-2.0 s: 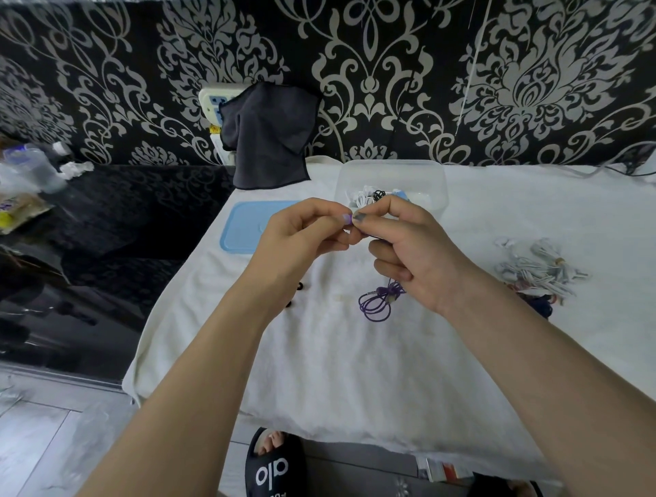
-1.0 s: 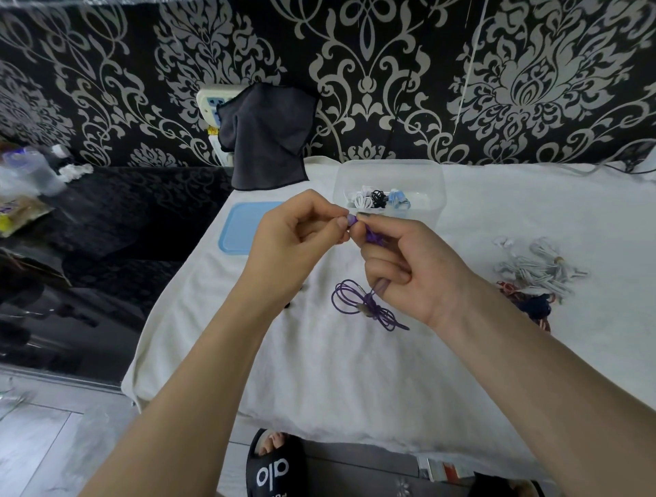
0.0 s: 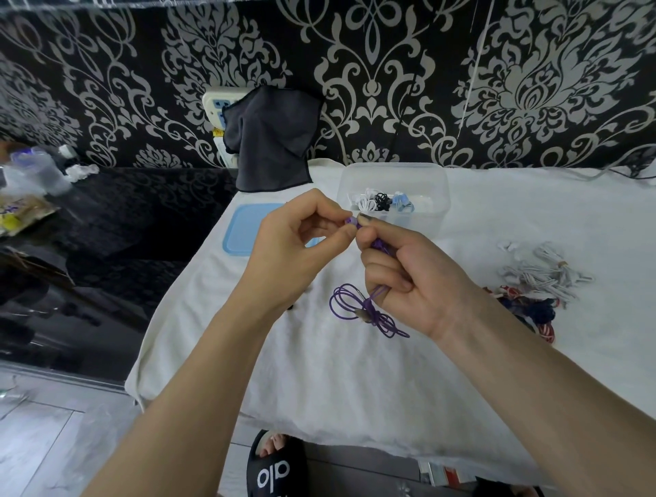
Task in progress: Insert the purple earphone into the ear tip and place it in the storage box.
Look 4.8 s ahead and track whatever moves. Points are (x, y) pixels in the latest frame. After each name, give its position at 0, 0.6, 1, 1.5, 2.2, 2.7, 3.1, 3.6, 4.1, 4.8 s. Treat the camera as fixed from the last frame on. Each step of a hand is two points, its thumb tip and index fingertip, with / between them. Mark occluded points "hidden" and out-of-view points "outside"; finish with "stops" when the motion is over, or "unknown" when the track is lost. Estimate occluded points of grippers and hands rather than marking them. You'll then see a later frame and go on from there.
purple earphones: (366, 308) (362, 311) (367, 308) (363, 313) (366, 298) (391, 283) (391, 288) (386, 285) stops
translucent ear tip: (351, 220) (344, 220) (345, 220) (346, 219) (329, 240) (357, 258) (378, 271) (378, 284) hidden hidden
left hand: (352, 231)/(344, 228) (347, 230)/(342, 226) (342, 223)/(341, 229) (347, 228)/(346, 225) (327, 244)/(329, 244) (334, 294)/(335, 276) (334, 289)/(334, 289) (348, 257)/(348, 251) (350, 252)/(350, 250) (350, 251)/(350, 241)
right hand: (359, 223)/(352, 227) (352, 220)/(348, 226) (355, 220)/(357, 227) (357, 218)/(360, 225) (374, 244)/(364, 238) (394, 235)/(385, 229) (376, 236)/(369, 232) (368, 233)/(360, 228) (363, 237)/(361, 238) (369, 234)/(356, 226)

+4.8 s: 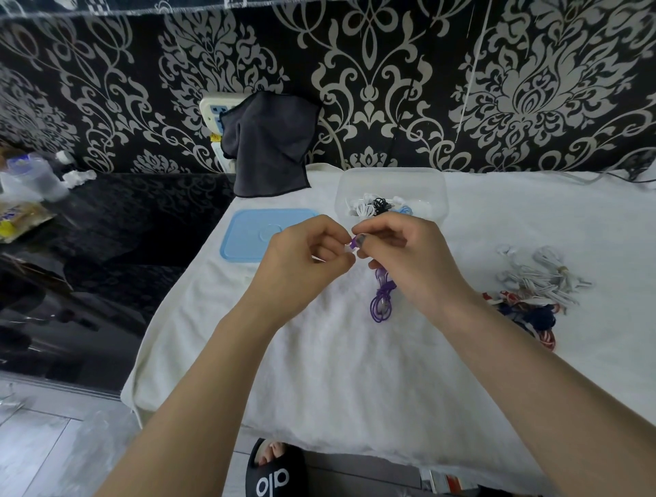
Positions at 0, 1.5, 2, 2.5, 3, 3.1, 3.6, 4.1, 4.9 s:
purple earphones: (383, 291) (385, 290) (373, 306) (365, 308) (361, 308) (362, 307) (363, 305) (357, 305) (362, 304)
translucent ear tip: hidden hidden (359, 295) (358, 292) (356, 290) (353, 292) stops
translucent ear tip: (348, 248) (354, 239) (355, 232) hidden hidden hidden hidden (347, 222) (346, 228)
left hand: (348, 258)/(349, 248) (353, 249)/(350, 244) (352, 239)/(345, 234) (351, 236)/(344, 235) (347, 222)/(350, 225) (349, 224)/(351, 224) (351, 231)/(349, 224) (350, 234)/(343, 229) (351, 233)/(345, 231)
right hand: (367, 241)/(354, 233) (365, 240)/(358, 240) (358, 232)/(351, 231) (361, 229)/(356, 226) (355, 225)/(351, 224) (356, 225)/(350, 225) (354, 227)/(348, 226) (352, 225)/(344, 224) (353, 227)/(350, 224)

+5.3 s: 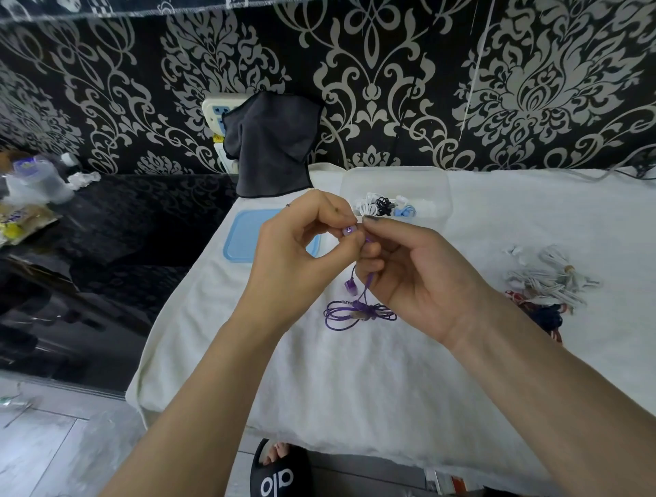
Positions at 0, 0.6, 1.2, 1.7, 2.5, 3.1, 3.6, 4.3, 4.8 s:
purple earphones: (360, 308) (365, 309) (375, 302) (366, 307) (370, 295) (369, 300) (377, 299) (390, 288) (390, 291)
translucent ear tip: (353, 292) (362, 291) (368, 289) (361, 289) (365, 282) (362, 286) (371, 279) (386, 272) (383, 272)
translucent ear tip: (348, 231) (344, 224) (356, 228) (355, 228) hidden hidden (368, 217) (377, 232) (373, 231)
left hand: (353, 240)/(343, 238) (343, 228)/(344, 221) (349, 230)/(351, 220) (345, 232)/(348, 227) (348, 227)/(348, 222) (352, 223)/(352, 220) (354, 253)/(361, 217) (373, 234)/(369, 220) (369, 228)/(360, 221)
right hand: (356, 225)/(353, 228) (360, 232)/(344, 225) (360, 231)/(350, 226) (355, 231)/(352, 227) (358, 228)/(350, 222) (358, 226)/(350, 222) (369, 219)/(364, 218) (380, 223)/(370, 222) (375, 224)/(367, 226)

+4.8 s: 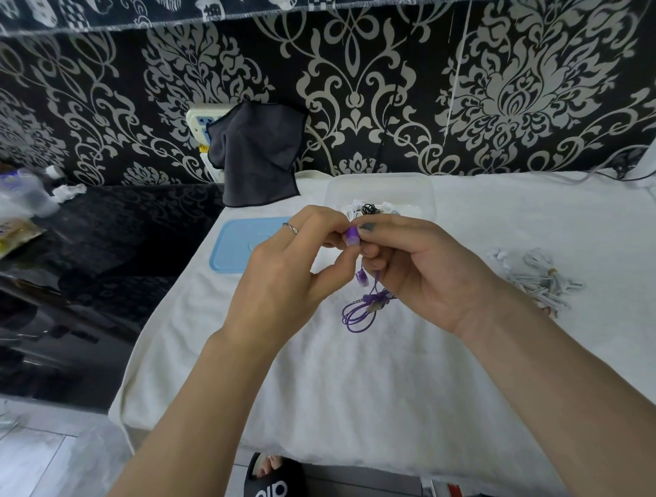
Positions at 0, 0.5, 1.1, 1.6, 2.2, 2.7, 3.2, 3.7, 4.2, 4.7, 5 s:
purple earphones: (371, 301) (368, 305) (371, 309) (368, 310) (364, 315) (363, 317) (378, 292) (376, 244) (372, 213) (362, 150) (367, 215)
translucent ear tip: (364, 282) (355, 288) (359, 286) (357, 288) (353, 295) (352, 294) (374, 275) hidden hidden hidden hidden
translucent ear tip: (353, 241) (351, 235) hidden hidden (354, 229) (359, 230) (374, 211) hidden hidden hidden hidden
left hand: (348, 238)/(340, 231) (346, 231)/(341, 224) (345, 234)/(346, 234) (346, 227)/(350, 222) (347, 235)/(349, 223) (348, 232)/(349, 227) (380, 314)/(374, 291) (357, 236)/(362, 247) (354, 193)/(362, 203) (342, 189)/(349, 172) (357, 220)/(359, 205)
right hand: (355, 234)/(346, 236) (354, 229)/(346, 234) (354, 229)/(351, 234) (355, 226)/(352, 227) (358, 231)/(358, 231) (358, 230)/(363, 232) (377, 214)/(380, 215) (393, 230)/(384, 219) (383, 221)/(373, 222) (366, 153)/(363, 154) (384, 213)/(389, 224)

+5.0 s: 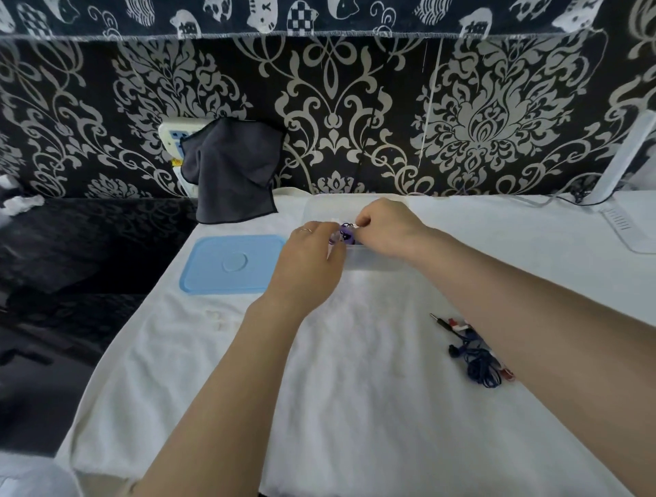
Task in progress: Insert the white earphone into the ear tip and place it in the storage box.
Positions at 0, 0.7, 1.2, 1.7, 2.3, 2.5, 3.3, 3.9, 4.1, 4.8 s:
white earphones: (506, 316) (506, 316) (494, 311) (485, 308) (380, 351) (347, 352) (313, 382) (303, 362) (318, 341) (320, 310)
grayish-white earphones: hidden hidden hidden (462, 289) (368, 330) (360, 358) (355, 350) stops
white earphones with tan band: hidden hidden hidden hidden (387, 336) (365, 352) (436, 361) (436, 361) hidden hidden
left hand: (336, 241)/(338, 225) (398, 324)/(396, 297) (400, 334)/(396, 305) (389, 325)/(386, 296) (347, 294)/(354, 303) (326, 317)/(332, 325) (285, 330)/(314, 328) (244, 324)/(268, 325) (231, 317)/(258, 317) (226, 332)/(237, 321)
right hand: (362, 233)/(368, 245) (490, 293)/(478, 278) (469, 295)/(473, 283) (476, 274)/(473, 264) (362, 303)/(358, 302) (354, 309)/(346, 312) (390, 306)/(382, 293) (306, 370)/(307, 352) (311, 337)/(300, 331) (286, 296)/(282, 299)

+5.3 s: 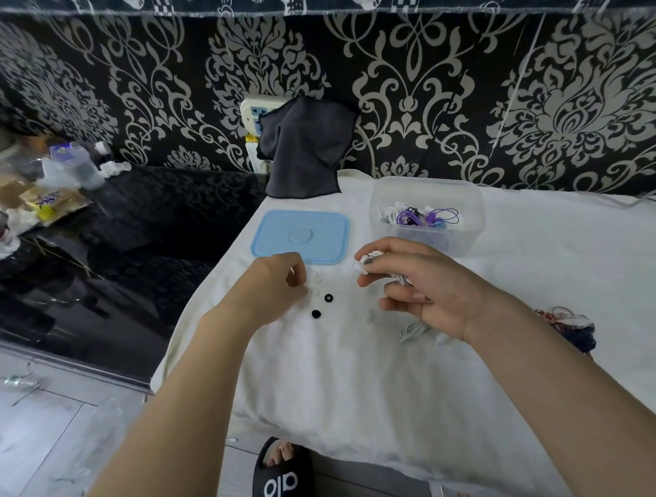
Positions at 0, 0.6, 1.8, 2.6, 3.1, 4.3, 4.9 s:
white earphones: (387, 272) (389, 261) (393, 255) (401, 246) (403, 242) (397, 238) (405, 240)
translucent ear tip: hidden (354, 269) (369, 260) (375, 246) (380, 247) hidden (385, 245)
left hand: (299, 288)/(300, 285) (347, 270)/(352, 265) (360, 265)/(368, 258) (368, 250)/(368, 244) (366, 251)/(374, 244) (363, 232)/(375, 225) (367, 245)/(379, 243)
right hand: (363, 265)/(353, 259) (371, 268)/(366, 259) (377, 264)/(376, 253) (383, 251)/(385, 240) (385, 248)/(387, 239) (387, 239)/(386, 229) (400, 239)/(393, 230)

